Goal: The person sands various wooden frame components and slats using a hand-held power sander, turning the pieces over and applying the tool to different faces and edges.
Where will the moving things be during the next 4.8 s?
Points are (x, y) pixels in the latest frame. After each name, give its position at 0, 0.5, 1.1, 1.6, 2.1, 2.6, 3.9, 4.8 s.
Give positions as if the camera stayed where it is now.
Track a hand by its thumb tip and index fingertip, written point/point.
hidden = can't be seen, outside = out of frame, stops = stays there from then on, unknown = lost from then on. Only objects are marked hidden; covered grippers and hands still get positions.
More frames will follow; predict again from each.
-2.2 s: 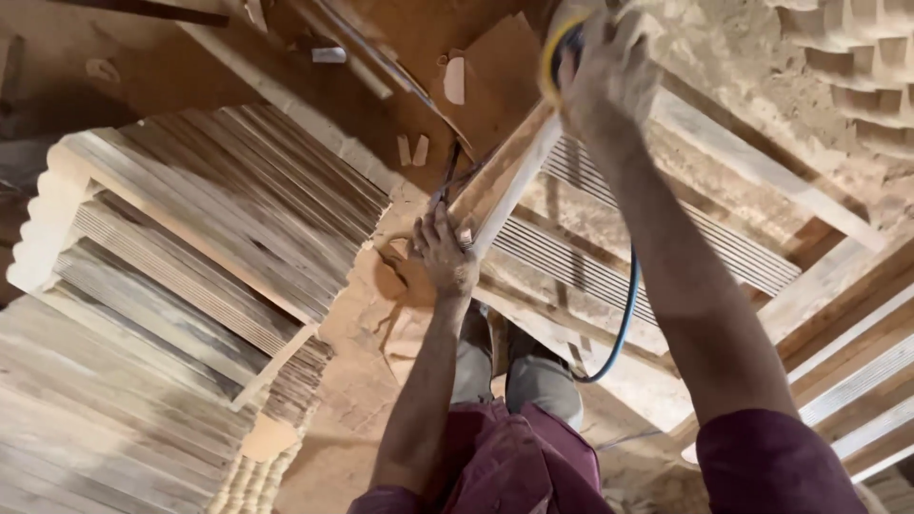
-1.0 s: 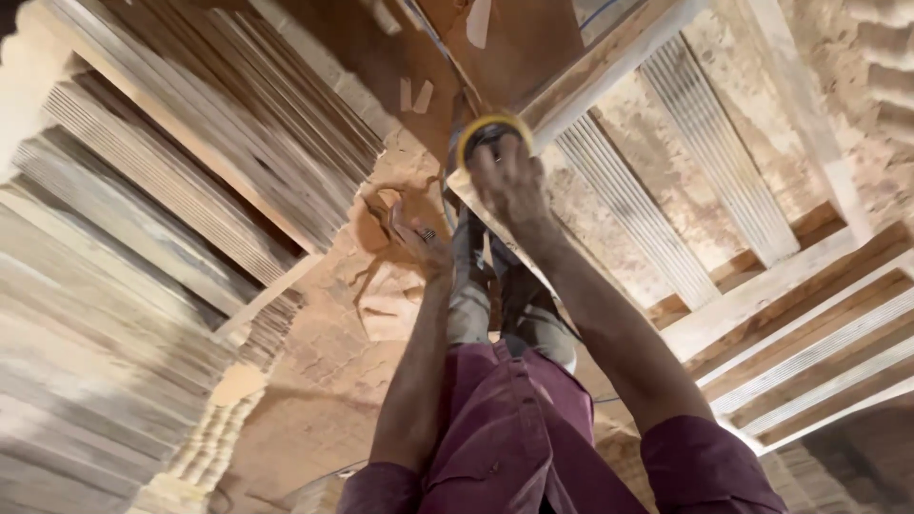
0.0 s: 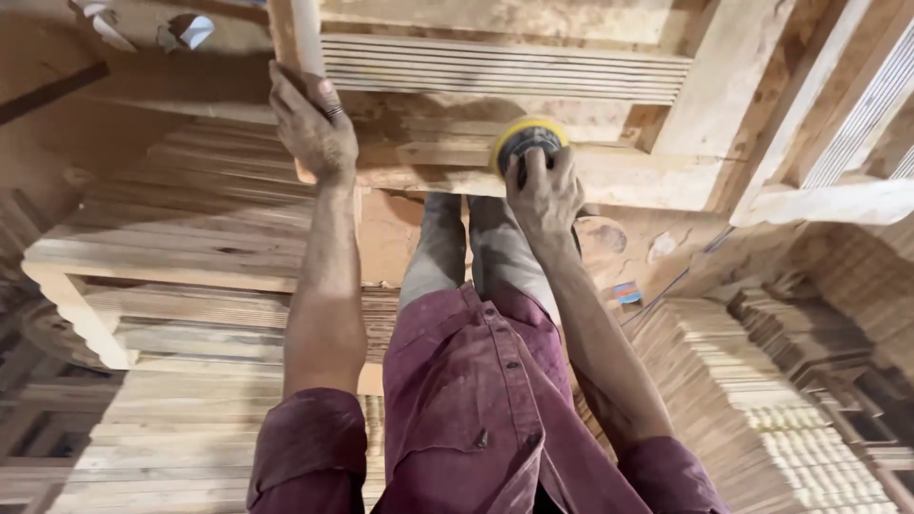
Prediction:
black and yellow power sander: (530, 151) (675, 136) (592, 41) (326, 47) (638, 67) outside outside (638, 201)
slatted wooden frame: (507, 29) (533, 4) (490, 0) (492, 2) (511, 3) outside outside outside
left hand: (320, 83)/(271, 64) (317, 78)/(269, 61) (345, 77)/(264, 72) (305, 90)/(269, 89) (290, 89)/(287, 91) (303, 86)/(301, 88) (291, 79)/(301, 87) (526, 145)/(528, 128)
right hand: (514, 158)/(529, 159) (678, 135)/(697, 139) (586, 38)/(614, 24) (308, 67)/(300, 49) (639, 60)/(666, 50) outside outside (627, 208)/(675, 204)

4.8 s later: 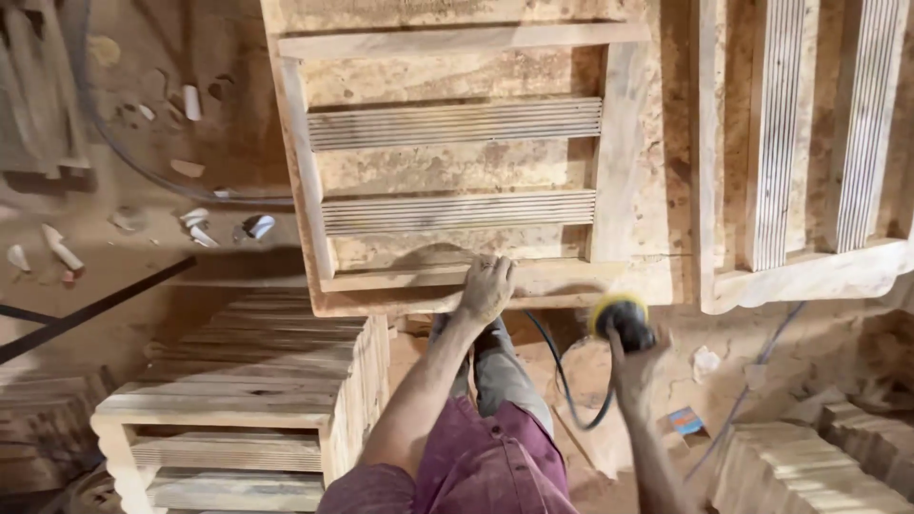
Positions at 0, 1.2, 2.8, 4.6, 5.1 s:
black and yellow power sander: (621, 321) (564, 253) (619, 58) (579, 211) (602, 224)
slatted wooden frame: (464, 167) (417, 180) (415, 188) hidden hidden
left hand: (511, 277)/(510, 263) (483, 102)/(460, 52) (482, 125)/(467, 89) unknown
right hand: (611, 328)/(659, 322) (553, 275)/(577, 250) (611, 74)/(647, 39) (571, 228)/(593, 204) (592, 246)/(619, 229)

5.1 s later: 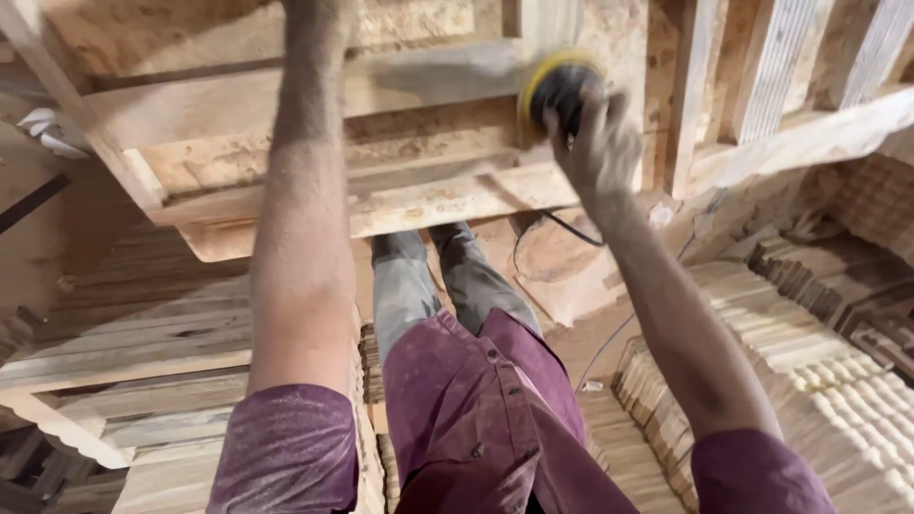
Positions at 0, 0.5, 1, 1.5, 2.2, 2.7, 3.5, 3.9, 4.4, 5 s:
black and yellow power sander: (563, 94) (565, 139) outside outside outside outside (97, 46) outside (118, 128) (202, 206)
slatted wooden frame: hidden hidden (387, 71) (372, 89) (427, 77) (413, 64) (431, 29) (434, 14) outside outside
right hand: (551, 125)/(585, 99) (556, 156)/(590, 134) outside outside outside outside (100, 47)/(61, 19) outside (122, 138)/(108, 127) (226, 223)/(199, 221)

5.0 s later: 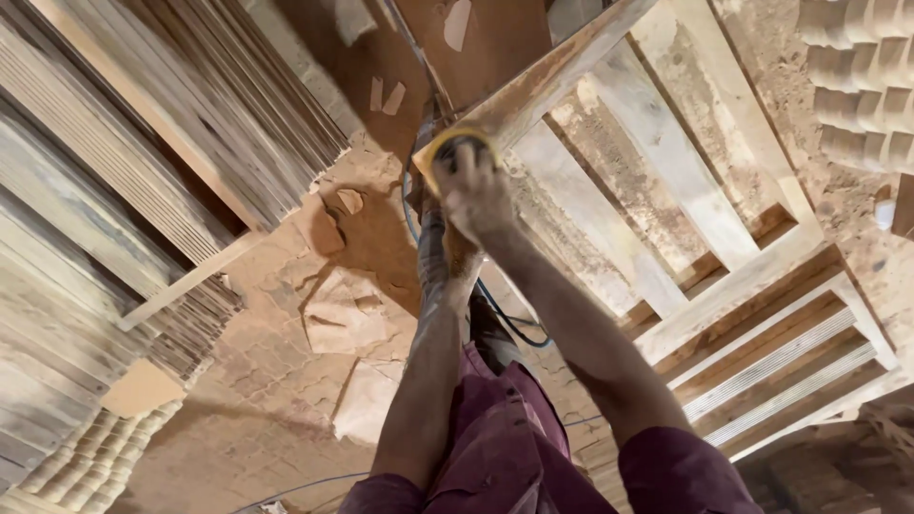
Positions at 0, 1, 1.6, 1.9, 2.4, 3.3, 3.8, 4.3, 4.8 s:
black and yellow power sander: (461, 157) (558, 290) (568, 308) (602, 339) (634, 369) (668, 298) (564, 167) (609, 260) (642, 309)
slatted wooden frame: (636, 186) (636, 186) (605, 211) (589, 215) (583, 221) (601, 220) (613, 233) (602, 231) (605, 239)
left hand: (461, 211)/(450, 201) (408, 177)/(392, 155) (470, 144)/(441, 116) (470, 151)/(436, 120) (475, 156)/(444, 126) (499, 168)/(452, 129) (475, 154)/(456, 131) (504, 179)/(464, 142) (503, 182)/(469, 148)
right hand: (447, 179)/(440, 156) (541, 294)/(543, 281) (553, 312)/(557, 312) (600, 340)/(604, 342) (644, 369)/(642, 377) (677, 297)/(685, 301) (535, 160)/(564, 153) (613, 257)/(618, 257) (646, 309)/(654, 313)

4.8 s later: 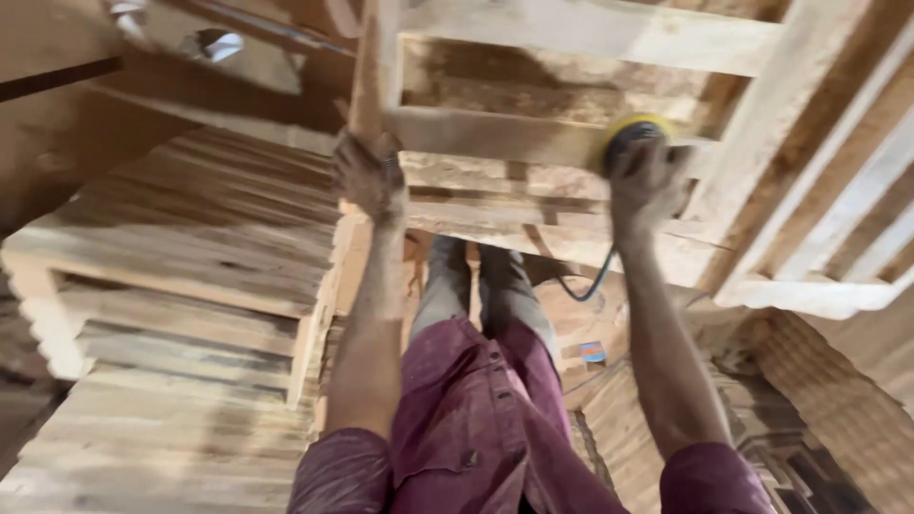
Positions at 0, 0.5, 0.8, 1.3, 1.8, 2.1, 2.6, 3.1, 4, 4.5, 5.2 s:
black and yellow power sander: (636, 147) (449, 108) (660, 135) (722, 31) (622, 32) (528, 18) outside (472, 18) (711, 66) (653, 248) (605, 134)
slatted wooden frame: (571, 89) (558, 69) (552, 76) (566, 87) (562, 94) (559, 100) (569, 91) (552, 95) (554, 83) (538, 67) (848, 213)
left hand: (387, 134)/(343, 127) (358, 126)/(342, 121) (401, 129)/(341, 129) (406, 138)/(347, 139) (407, 145)/(354, 149) (409, 146)/(355, 149) (409, 139)/(353, 140) (366, 134)/(353, 141) (423, 159)/(396, 140) (543, 202)/(544, 187) (764, 271)/(747, 211)
right hand: (640, 145)/(655, 142) (434, 131)/(432, 111) (666, 127)/(681, 122) (743, 13)/(767, 6) (627, 16)/(647, 13) (520, 10)/outside outside (461, 19)/outside (711, 71)/(760, 59) (649, 257)/(684, 253) (582, 148)/(626, 130)

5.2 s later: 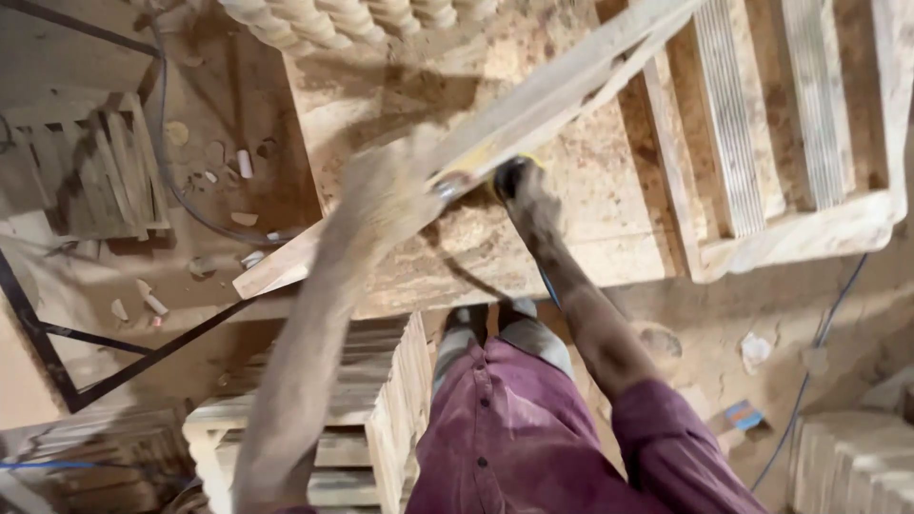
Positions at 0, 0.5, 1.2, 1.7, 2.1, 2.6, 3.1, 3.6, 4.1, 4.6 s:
black and yellow power sander: (516, 178) (546, 139) (475, 220) (433, 235) (493, 204) (569, 180) (565, 158) (550, 169) (477, 223) (418, 249)
slatted wooden frame: (521, 121) (504, 159) (477, 174) (468, 167) (445, 167) (477, 179) (493, 200) (490, 193) (469, 211) (436, 184)
left hand: (468, 179)/(433, 154) (424, 248)/(373, 245) (432, 218)/(383, 219) (426, 200)/(380, 196) (399, 181)/(348, 186) (414, 234)/(371, 237) (442, 259)/(399, 257) (444, 251)/(394, 250) (449, 239)/(401, 235) (425, 203)/(392, 195)
right hand: (505, 196)/(530, 168) (533, 158)/(541, 146) (458, 220)/(483, 203) (423, 252)/(440, 232) (479, 226)/(510, 207) (556, 203)/(599, 180) (553, 150)/(589, 136) (521, 175)/(542, 151) (453, 239)/(495, 206) (397, 280)/(420, 249)

